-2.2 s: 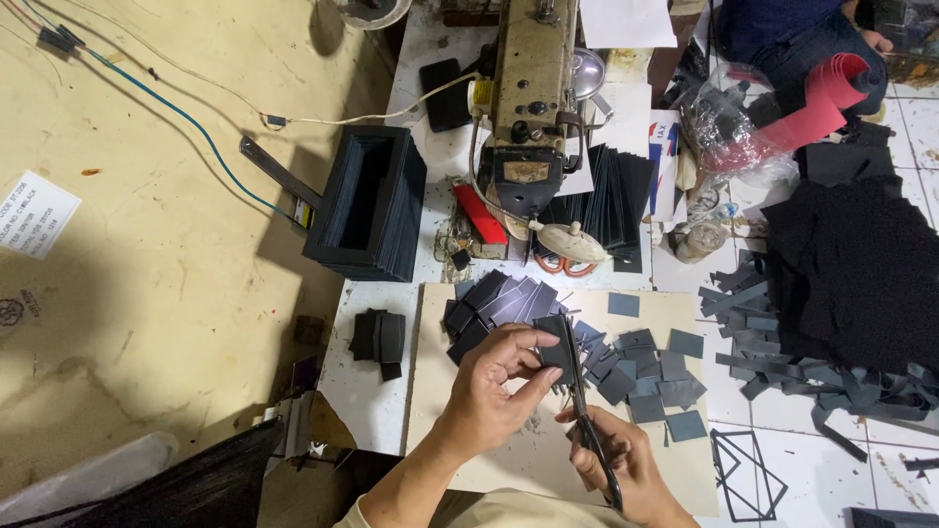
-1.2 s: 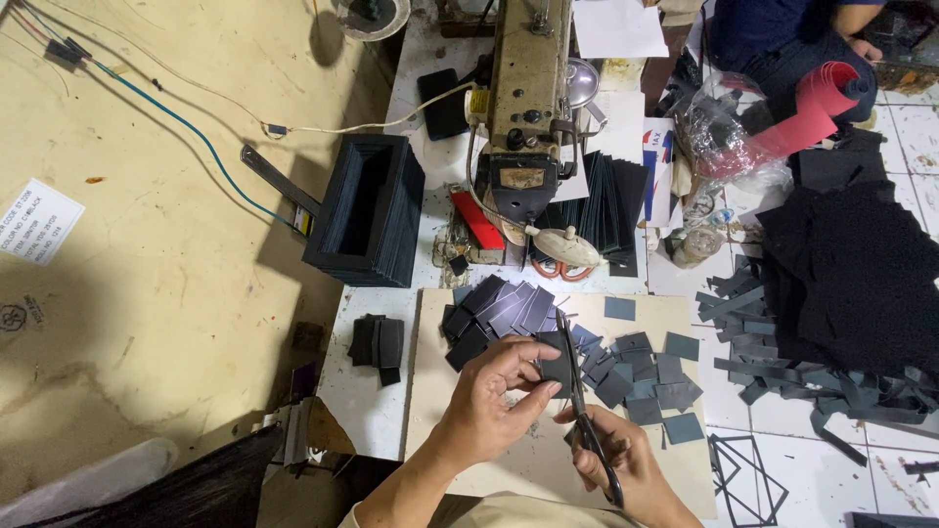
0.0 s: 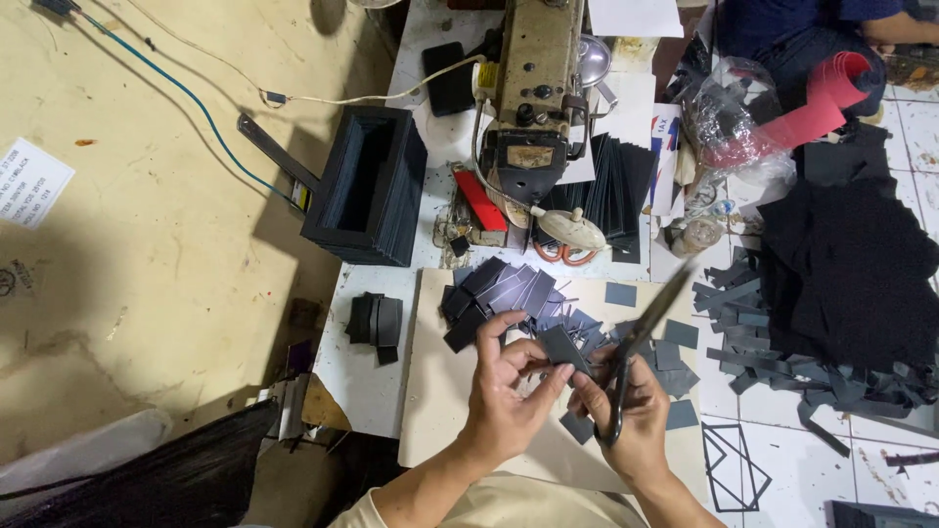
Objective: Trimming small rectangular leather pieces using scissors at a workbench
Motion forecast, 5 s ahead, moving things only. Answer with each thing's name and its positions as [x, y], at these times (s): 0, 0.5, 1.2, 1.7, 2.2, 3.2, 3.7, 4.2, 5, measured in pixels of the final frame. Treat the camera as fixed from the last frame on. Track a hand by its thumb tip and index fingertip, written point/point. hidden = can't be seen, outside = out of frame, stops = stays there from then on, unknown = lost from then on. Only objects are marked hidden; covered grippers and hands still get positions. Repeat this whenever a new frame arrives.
black-handled scissors: [627, 349] [573, 408] [570, 407] [571, 406] [573, 409] [580, 408] stops
small dark leather rectangle: [565, 352] [540, 324] [547, 325] [546, 324] [548, 325] [557, 341] [561, 348] [565, 358] [568, 362]
left hand: [567, 373]/[528, 320] [541, 348]/[537, 323] [549, 352]/[542, 323] [549, 350]/[543, 321] [554, 352]/[547, 325] [561, 367]/[555, 337] [561, 371]/[559, 344] [565, 382]/[563, 353] [569, 383]/[569, 354]
right hand: [577, 380]/[590, 362] [581, 454]/[544, 411] [569, 460]/[543, 406] [565, 448]/[545, 411] [565, 452]/[550, 424] [572, 452]/[555, 422] [577, 449]/[556, 415] [581, 449]/[556, 410] [576, 449]/[563, 420]

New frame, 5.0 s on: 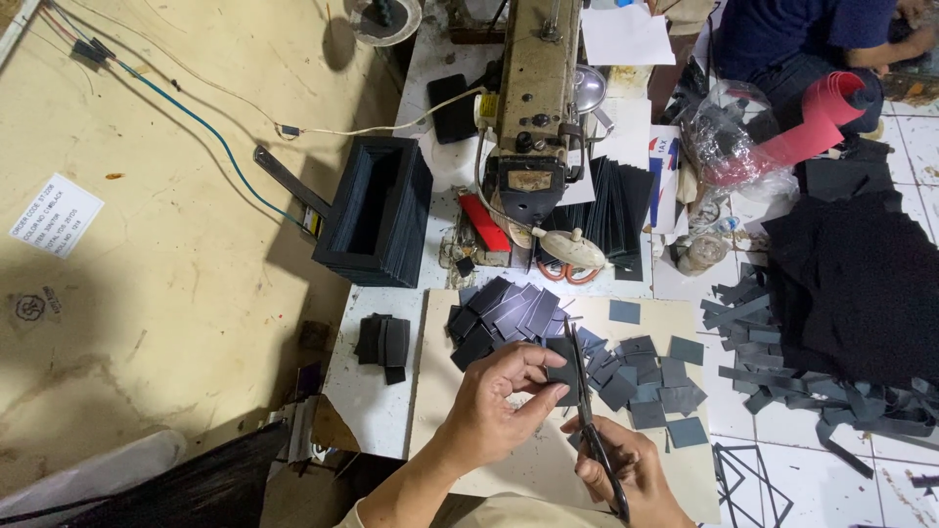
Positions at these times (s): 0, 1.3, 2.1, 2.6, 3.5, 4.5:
black-handled scissors: [585, 415] [596, 405] [593, 403] [565, 407] [568, 408] [574, 409]
small dark leather rectangle: hidden hidden [536, 318] [526, 316] [535, 324] [545, 340]
left hand: [563, 392]/[562, 363] [515, 321]/[504, 303] [527, 307]/[518, 290] [529, 336]/[516, 303] [535, 350]/[524, 312] [545, 365]/[536, 325]
right hand: [576, 460]/[564, 432] [584, 446]/[576, 425] [589, 444]/[572, 421] [564, 446]/[539, 410] [567, 449]/[542, 415] [567, 449]/[550, 419]

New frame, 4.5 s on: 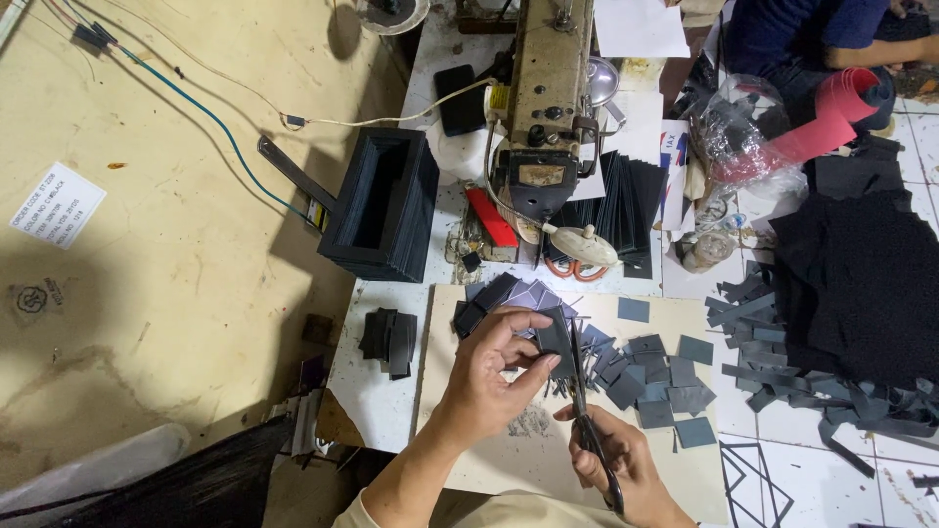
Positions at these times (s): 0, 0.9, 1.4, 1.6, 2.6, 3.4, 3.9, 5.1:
black-handled scissors: [581, 409] [585, 411] [588, 411] [590, 412] [617, 382] [578, 417] stops
small dark leather rectangle: [555, 340] [559, 354] [565, 365] [566, 366] [566, 396] [543, 330] [547, 332] [553, 341]
left hand: [554, 365]/[546, 325] [558, 375]/[554, 336] [562, 384]/[560, 346] [564, 387]/[561, 348] [573, 393]/[560, 345] [548, 357]/[541, 327] [554, 364]/[545, 333] [560, 375]/[551, 343]
right hand: [574, 450]/[555, 419] [573, 450]/[561, 428] [580, 450]/[561, 417] [577, 450]/[564, 425] [582, 417]/[591, 391] [584, 471]/[549, 421] [574, 467]/[549, 418] [572, 458]/[553, 426]

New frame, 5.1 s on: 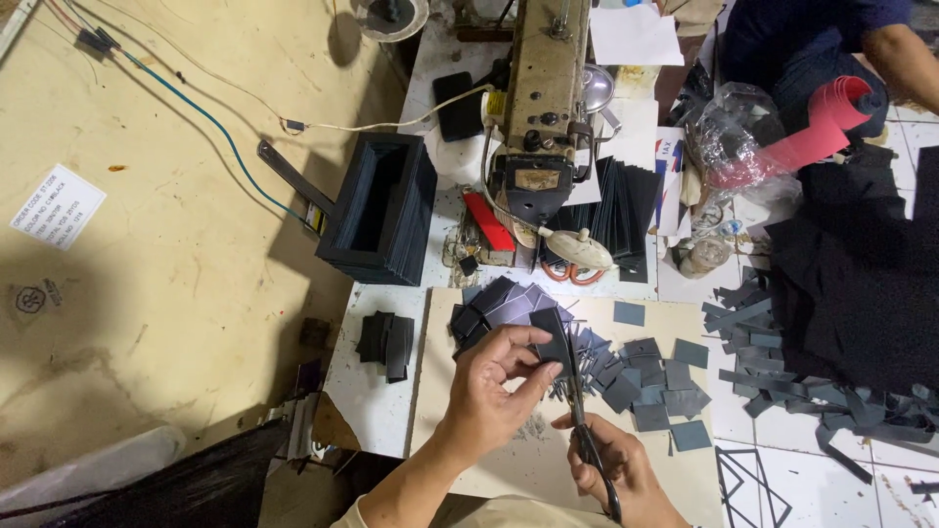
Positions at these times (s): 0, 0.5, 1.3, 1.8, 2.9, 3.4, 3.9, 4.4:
small dark leather rectangle: [550, 340] [553, 344] [559, 359] [565, 367] [419, 336] hidden hidden hidden
left hand: [558, 374]/[549, 343] [561, 375]/[552, 344] [562, 387]/[557, 356] [567, 397]/[562, 367] [418, 345]/[403, 321] [489, 325]/[482, 304] [556, 324]/[553, 292] [529, 330]/[522, 304]
right hand: [570, 458]/[551, 427] [570, 460]/[559, 435] [574, 462]/[562, 436] [581, 456]/[560, 424] [576, 444]/[569, 426] [552, 433]/[549, 416] [557, 444]/[556, 422] [560, 444]/[556, 419]

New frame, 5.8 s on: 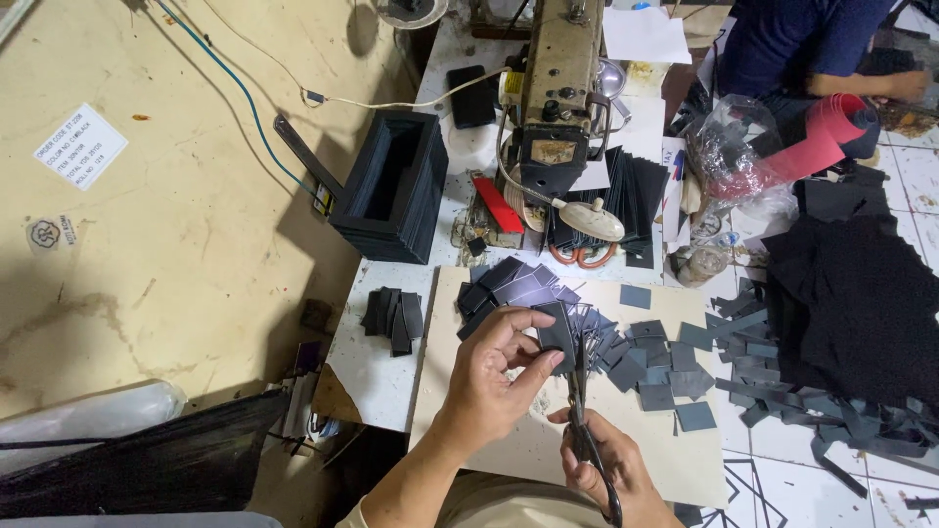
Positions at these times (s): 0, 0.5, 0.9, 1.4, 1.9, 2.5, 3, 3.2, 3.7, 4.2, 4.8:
black-handled scissors: [577, 417] [582, 420] [583, 417] [582, 418] [585, 418] [583, 419] [585, 423] [599, 409] [634, 372] [576, 413] [572, 416]
small dark leather rectangle: [555, 336] [554, 335] [559, 347] [561, 354] [564, 362] [563, 363] [563, 364] [559, 367] [565, 382] [536, 327] [546, 334]
left hand: [559, 359]/[551, 326] [560, 357]/[552, 321] [563, 369]/[558, 333] [563, 378]/[560, 342] [563, 385]/[564, 349] [561, 383]/[562, 350] [563, 385]/[562, 352] [558, 383]/[563, 352] [565, 393]/[529, 331] [537, 350]/[533, 323] [548, 362]/[543, 328]
right hand: [577, 461]/[548, 421] [571, 465]/[556, 433] [578, 462]/[556, 425] [587, 471]/[553, 426] [589, 465]/[552, 421] [579, 467]/[554, 428] [570, 467]/[561, 441] [586, 462]/[571, 426] [584, 403]/[601, 383] [581, 462]/[545, 423] [575, 470]/[543, 421]

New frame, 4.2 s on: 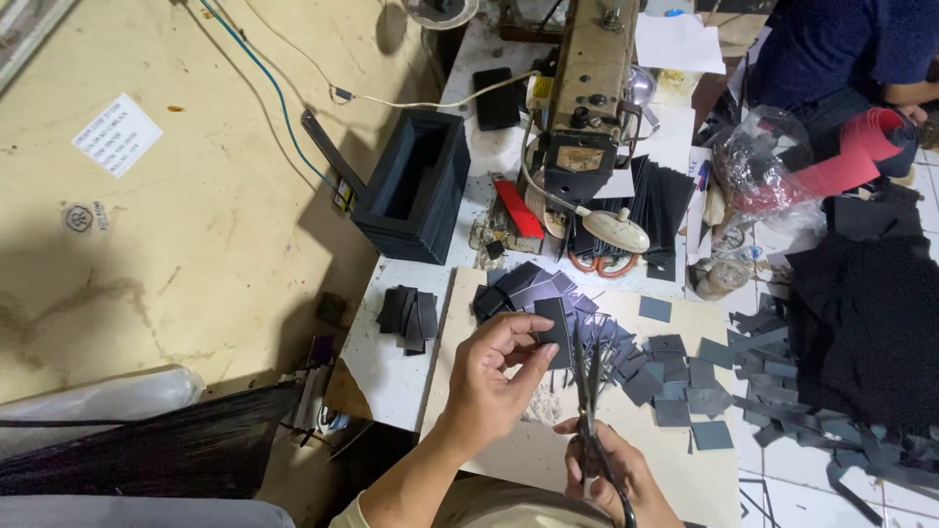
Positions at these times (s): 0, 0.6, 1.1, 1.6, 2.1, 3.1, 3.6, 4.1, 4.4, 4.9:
black-handled scissors: [587, 422] [583, 425] [582, 427] [584, 431] [588, 431] [592, 432] [593, 431] [595, 433] [602, 408] [597, 407]
small dark leather rectangle: [553, 333] [563, 341] [562, 344] [562, 342] [570, 355] [574, 368] [579, 375] [577, 377] [509, 334] hidden
left hand: [553, 356]/[550, 329] [564, 369]/[560, 335] [566, 371]/[559, 339] [567, 373]/[560, 341] [571, 385]/[567, 353] [573, 393]/[573, 362] [579, 401]/[579, 369] [576, 402]/[576, 372] [508, 352]/[500, 321] [478, 318]/[467, 294]
right hand: [591, 473]/[554, 430] [585, 480]/[553, 428] [582, 476]/[555, 431] [574, 474]/[558, 441] [585, 474]/[560, 434] [586, 474]/[561, 436] [586, 475]/[565, 435] [578, 472]/[568, 444] [584, 439]/[577, 421] [579, 439]/[576, 414]

